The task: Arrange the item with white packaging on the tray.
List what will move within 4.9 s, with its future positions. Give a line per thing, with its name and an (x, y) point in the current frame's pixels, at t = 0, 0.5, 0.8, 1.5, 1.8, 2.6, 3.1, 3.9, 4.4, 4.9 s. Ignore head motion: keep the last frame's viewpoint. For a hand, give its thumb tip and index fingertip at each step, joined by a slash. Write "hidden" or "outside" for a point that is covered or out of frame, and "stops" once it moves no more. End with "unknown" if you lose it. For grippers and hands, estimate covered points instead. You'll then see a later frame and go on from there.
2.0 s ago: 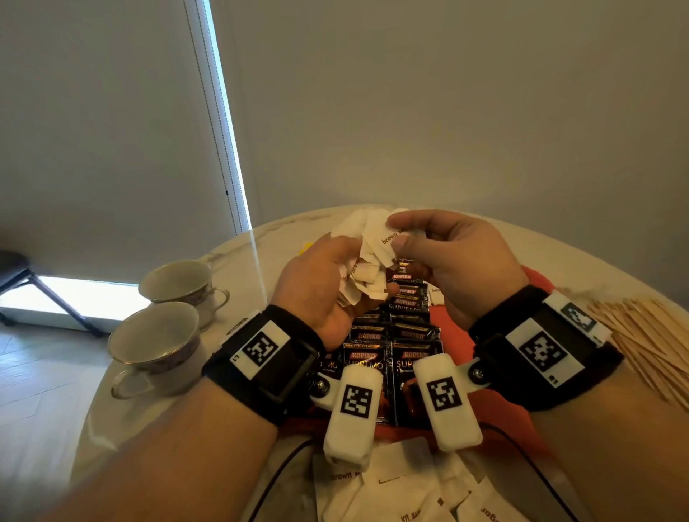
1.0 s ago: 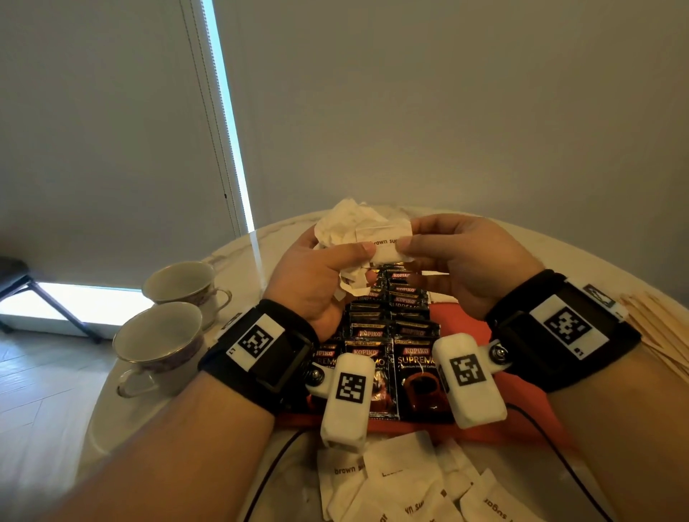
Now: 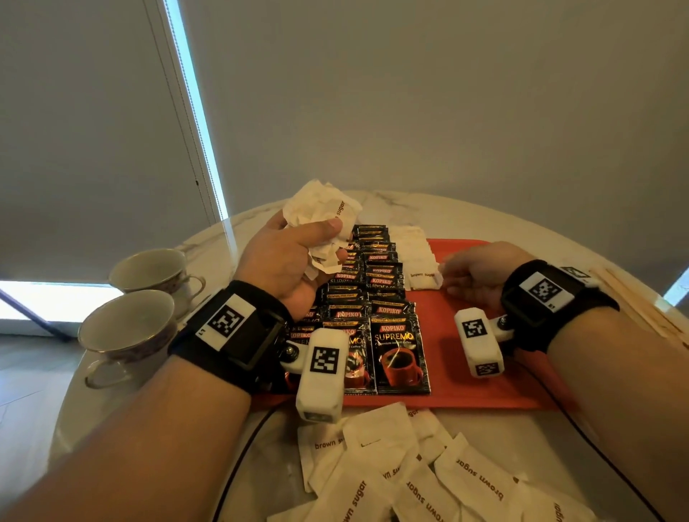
bunch of white sugar packets: (321, 220) (336, 236) (342, 235) (335, 227) (328, 226) (324, 224) (326, 227) (341, 242) (364, 278) (356, 277)
white brown sugar packet: hidden hidden (383, 237) (373, 230) (394, 209) (425, 278) (426, 281) (418, 284) hidden hidden
left hand: (337, 225)/(325, 203) (347, 237)/(344, 219) (368, 245)/(361, 220) (365, 247)/(358, 211) (354, 235)/(343, 210) (348, 229)/(337, 209) (351, 232)/(340, 213) (352, 242)/(355, 237) (386, 272)/(386, 245) (374, 215)/(385, 235)
right hand: (441, 273)/(441, 270) (425, 262)/(420, 268) (374, 239)/(378, 236) (382, 227)/(384, 224) (404, 218)/(408, 216) (439, 288)/(439, 289) (447, 276)/(444, 283) (433, 266)/(426, 283) (408, 258)/(419, 261) (411, 250)/(407, 255)

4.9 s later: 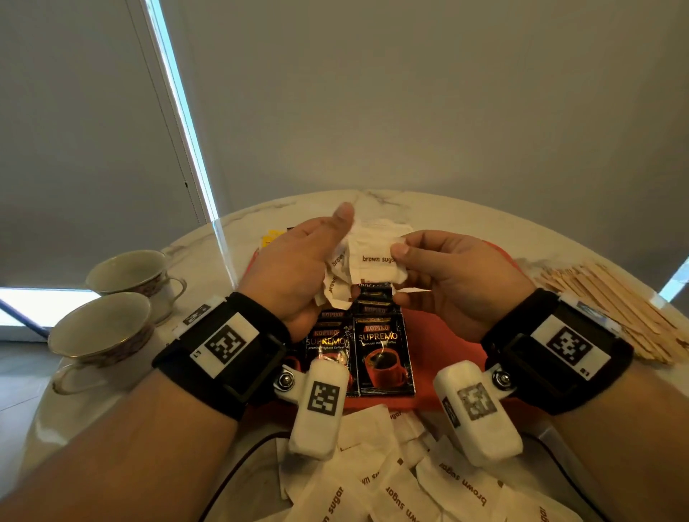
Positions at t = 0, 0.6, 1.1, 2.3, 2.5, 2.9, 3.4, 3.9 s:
bunch of white sugar packets: (337, 276) (335, 254) (332, 250) (353, 264) (344, 284) (349, 282) (332, 271) (332, 270)
white brown sugar packet: (376, 253) (376, 250) (428, 274) (413, 291) (413, 291) (413, 291) hidden hidden
white brown sugar packet: hidden hidden hidden hidden (374, 253) (380, 250) (422, 271) (418, 294)
left hand: (352, 211)/(367, 232) (366, 258)/(358, 229) (354, 250)/(346, 228) (366, 262)/(371, 242) (380, 273)/(377, 251) (375, 252)/(372, 251) (349, 237)/(351, 247) (349, 236)/(350, 242)
right hand: (392, 247)/(389, 252) (386, 263)/(397, 269) (443, 283)/(444, 272) (412, 242)/(409, 255) (388, 267)/(385, 259) (401, 241)/(401, 243) (441, 279)/(435, 267) (436, 284)/(431, 281)

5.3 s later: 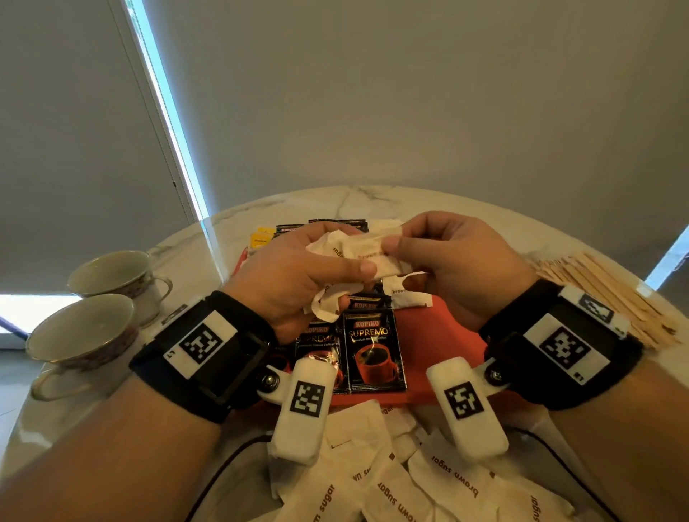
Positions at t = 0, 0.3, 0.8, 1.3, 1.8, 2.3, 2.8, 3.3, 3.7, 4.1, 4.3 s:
bunch of white sugar packets: (334, 269) (331, 278) (314, 271) (315, 270) (312, 268) (313, 271) (330, 248) (324, 266) (329, 283) (322, 273) (330, 272)
white brown sugar packet: (372, 253) (383, 250) (416, 292) (412, 294) (409, 302) stops
white brown sugar packet: hidden hidden hidden hidden hidden hidden hidden (363, 237) (376, 257) (358, 251) (383, 246)
left hand: (370, 271)/(365, 236) (366, 258)/(362, 240) (333, 240)/(335, 238) (334, 238)/(336, 235) (332, 241)/(336, 235) (330, 242)/(341, 242) (336, 251)/(339, 200) (355, 256)/(333, 232) (369, 249)/(367, 249) (355, 240)/(351, 236) (356, 236)/(354, 243)
right hand: (386, 244)/(397, 245) (387, 253)/(387, 247) (423, 291)/(422, 292) (421, 268)/(426, 275) (421, 259)/(434, 275) (399, 273)/(400, 302) (348, 275)/(363, 258) (385, 253)/(377, 236) (385, 228)/(379, 228) (366, 252)/(372, 246) (395, 239)/(395, 234)

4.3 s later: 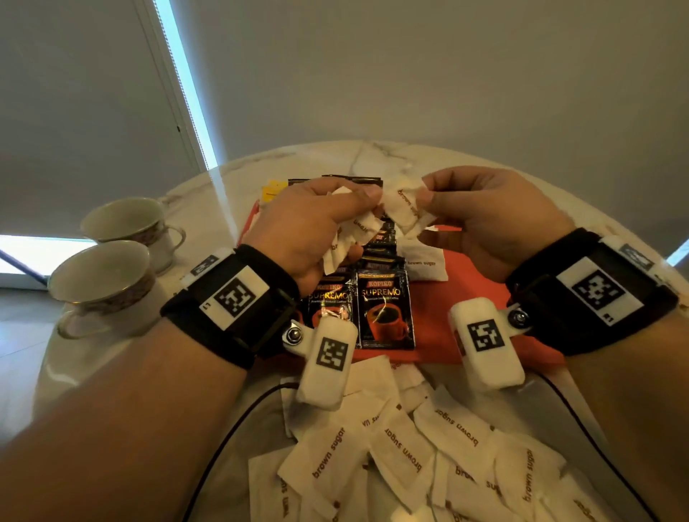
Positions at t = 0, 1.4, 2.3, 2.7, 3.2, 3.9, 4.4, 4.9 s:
bunch of white sugar packets: (348, 230) (330, 226) (325, 222) (321, 221) (354, 235) (353, 228) (352, 234) (339, 222)
white brown sugar packet: (408, 207) (430, 273) (430, 273) (430, 273) (430, 273) (430, 273) (430, 273) hidden
white brown sugar packet: hidden hidden hidden hidden (383, 203) (387, 195) (414, 228) (431, 285)
left hand: (376, 195)/(374, 202) (351, 184)/(355, 193) (345, 179)/(348, 189) (334, 200)/(345, 189) (380, 225)/(382, 197) (388, 213)/(377, 206) (380, 204)/(381, 206) (362, 188)/(360, 189)
right hand: (416, 200)/(418, 195) (454, 199)/(448, 209) (457, 166)/(443, 198) (449, 151)/(430, 184) (386, 214)/(389, 215) (396, 193)/(389, 207) (427, 224)/(423, 221) (442, 283)/(437, 281)

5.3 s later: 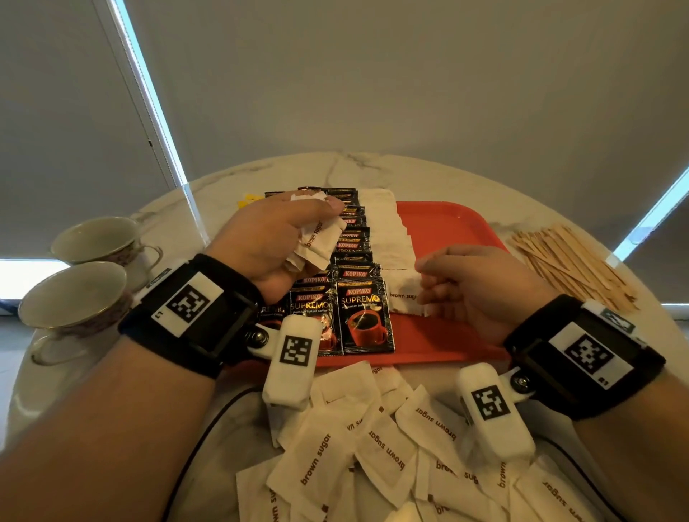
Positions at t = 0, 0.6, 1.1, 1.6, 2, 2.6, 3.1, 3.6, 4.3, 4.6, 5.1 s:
bunch of white sugar packets: (318, 236) (337, 242) (337, 242) (329, 246) (317, 238) (317, 239) (329, 247) (314, 250) (322, 248) (308, 241) (308, 239)
white brown sugar packet: hidden hidden (374, 221) (407, 249) (415, 299) (413, 305) (413, 306) (413, 306) (413, 306) hidden hidden
white brown sugar packet: hidden hidden hidden hidden hidden hidden (365, 220) (370, 228) (383, 235) (419, 300) (416, 311)
left hand: (339, 205)/(340, 204) (350, 242)/(357, 211) (376, 243)/(364, 218) (354, 219)/(352, 222) (338, 207)/(336, 209) (337, 211)/(340, 211) (356, 228)/(352, 211) (355, 222)/(354, 218) (363, 250)/(359, 228) (344, 228)/(344, 217) (342, 224)/(345, 213)
right hand: (415, 269)/(415, 272) (397, 248)/(394, 268) (387, 234)/(394, 228) (414, 254)/(411, 244) (419, 298)/(414, 293) (409, 284)/(408, 291) (355, 225)/(358, 231) (362, 242)/(357, 226) (397, 232)/(396, 227) (433, 299)/(428, 293) (426, 312)/(422, 303)

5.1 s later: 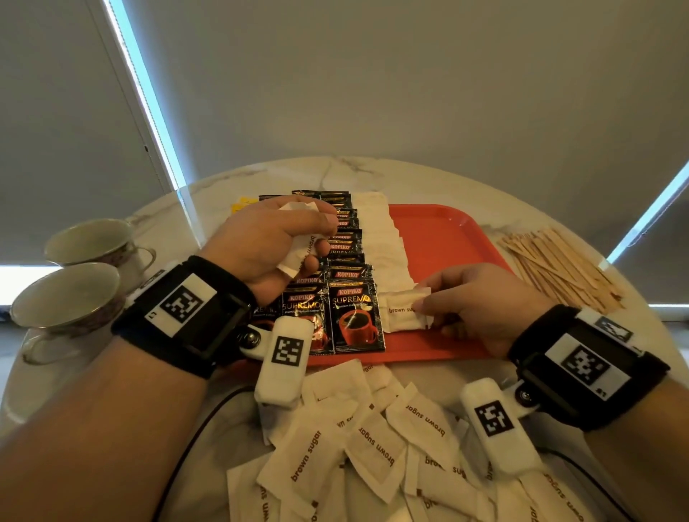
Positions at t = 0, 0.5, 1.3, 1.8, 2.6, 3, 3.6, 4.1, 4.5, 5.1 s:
bunch of white sugar packets: (299, 240) (299, 240) (332, 247) (328, 255) (332, 257) (329, 251) (308, 257) (310, 254) (320, 248) (341, 244)
white brown sugar packet: hidden hidden hidden (354, 245) (377, 239) (368, 237) (410, 328) (398, 329) stops
left hand: (333, 225)/(336, 214) (326, 222)/(331, 211) (363, 219)/(357, 223) (333, 236)/(343, 227) (366, 264)/(358, 247) (366, 230)/(360, 228) (333, 233)/(336, 230) (324, 229)/(332, 219) (314, 257)/(331, 221) (361, 247)/(357, 219)
right hand: (416, 312)/(413, 303) (420, 289)/(422, 286) (350, 253)/(352, 237) (352, 267)/(355, 249) (386, 217)/(381, 216) (381, 241)/(376, 233) (416, 305)/(408, 305) (403, 293)/(404, 302) (397, 302)/(393, 318) (370, 249)/(375, 247)

